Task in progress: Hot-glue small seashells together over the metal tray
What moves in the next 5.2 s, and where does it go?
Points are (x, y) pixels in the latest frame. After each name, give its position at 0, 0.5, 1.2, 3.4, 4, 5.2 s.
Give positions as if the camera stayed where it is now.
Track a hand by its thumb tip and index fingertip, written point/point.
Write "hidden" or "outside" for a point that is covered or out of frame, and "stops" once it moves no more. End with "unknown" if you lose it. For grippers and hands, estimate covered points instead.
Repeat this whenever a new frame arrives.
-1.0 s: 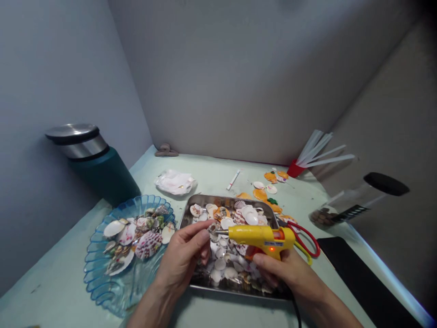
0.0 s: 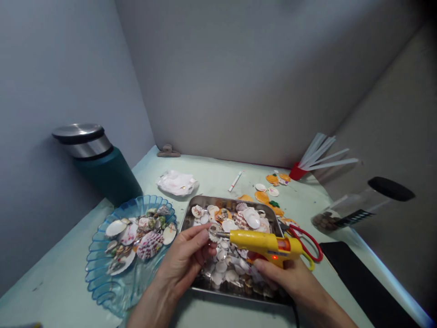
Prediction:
yellow hot glue gun: (266, 244) (268, 246) (268, 248) (295, 224) (289, 228) (287, 228)
left hand: (213, 233)/(212, 226) (214, 235)/(212, 226) (214, 232)/(213, 224) (180, 241)/(185, 231) (202, 234)/(207, 240) (219, 231)/(216, 230)
right hand: (251, 260)/(252, 262) (253, 260)/(255, 267) (251, 263)/(247, 248) (273, 236)/(273, 238) (272, 236)/(270, 232) (269, 235)/(268, 231)

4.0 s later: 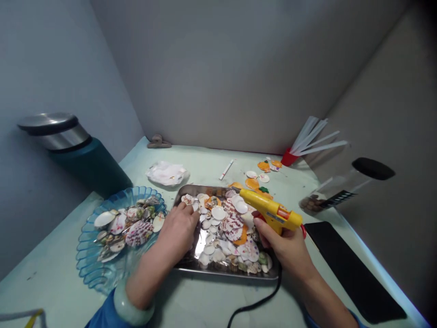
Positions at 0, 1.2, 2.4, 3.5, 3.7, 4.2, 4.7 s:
yellow hot glue gun: (272, 210) (267, 212) (274, 213) (271, 214) (271, 213) (234, 224) (217, 233)
small whitish seashell piece: hidden (203, 221) hidden hidden hidden (183, 207) (171, 201)
left hand: (190, 221)/(196, 227) (204, 217)/(202, 217) (196, 214)/(201, 216) (192, 226)/(197, 227) (196, 220)/(197, 220) (188, 211)/(187, 203) (170, 206)/(171, 196)
right hand: (254, 219)/(254, 216) (252, 219)/(252, 215) (255, 221)/(253, 217) (254, 221)/(254, 222) (254, 221)/(252, 217) (250, 233)/(238, 215) (231, 235)/(227, 219)

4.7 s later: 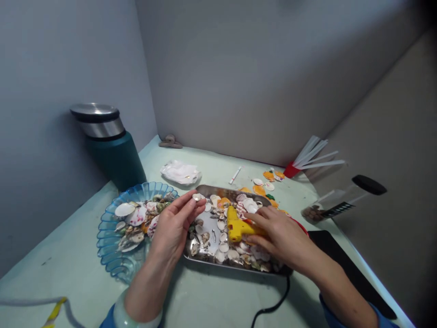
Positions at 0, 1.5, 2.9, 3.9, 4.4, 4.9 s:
small whitish seashell piece: (197, 197) (225, 214) (226, 216) (209, 204) (213, 207) (221, 213)
left hand: (197, 200)/(196, 192) (225, 216)/(221, 210) (226, 219)/(223, 211) (209, 208)/(207, 199) (215, 211)/(211, 202) (222, 217)/(219, 206)
right hand: (248, 233)/(243, 219) (233, 221)/(233, 222) (235, 214)/(232, 212) (206, 248)/(205, 254) (234, 227)/(233, 227) (242, 224)/(241, 220)

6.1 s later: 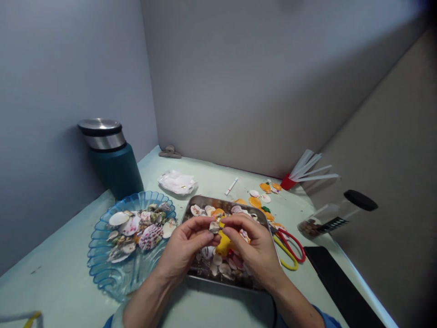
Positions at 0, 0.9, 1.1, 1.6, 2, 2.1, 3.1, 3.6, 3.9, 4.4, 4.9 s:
yellow hot glue gun: (224, 243) (264, 215) (270, 230) (258, 236) (254, 240) (254, 240) (252, 247) stops
small whitish seashell piece: (214, 227) (205, 217) (207, 218) (207, 218) (207, 219) (207, 219) (208, 220) stops
left hand: (215, 233)/(213, 220) (207, 224)/(204, 213) (208, 223)/(205, 213) (209, 223)/(204, 214) (209, 223)/(205, 215) (209, 224)/(205, 215) (208, 227)/(205, 216) (209, 227)/(208, 215) stops
right hand: (228, 227)/(223, 225) (268, 234)/(260, 227) (263, 246)/(252, 247) (248, 251)/(238, 256) (242, 254)/(236, 254) (242, 254)/(236, 255) (239, 261)/(235, 246) stops

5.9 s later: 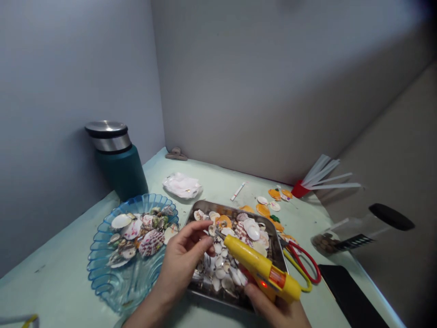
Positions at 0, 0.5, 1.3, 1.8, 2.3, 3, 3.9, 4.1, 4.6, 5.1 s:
yellow hot glue gun: (263, 269) (261, 268) (257, 273) (258, 269) (259, 271) (260, 269) (257, 269) (257, 270) (255, 270) (252, 272)
right hand: (247, 284)/(247, 265) (246, 286)/(248, 265) (239, 289)/(238, 269) (242, 290)/(243, 265) (244, 292)/(246, 268) (246, 288)/(249, 266) (242, 285)/(243, 264) (240, 286)/(239, 272) (239, 284)/(238, 280) (238, 285)/(237, 278)

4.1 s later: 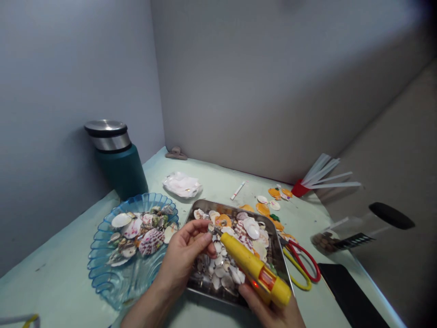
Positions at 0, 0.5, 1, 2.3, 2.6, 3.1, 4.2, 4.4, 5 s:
yellow hot glue gun: (257, 269) (255, 268) (252, 270) (252, 273) (256, 269) (255, 271) (254, 272) (253, 274) (251, 277)

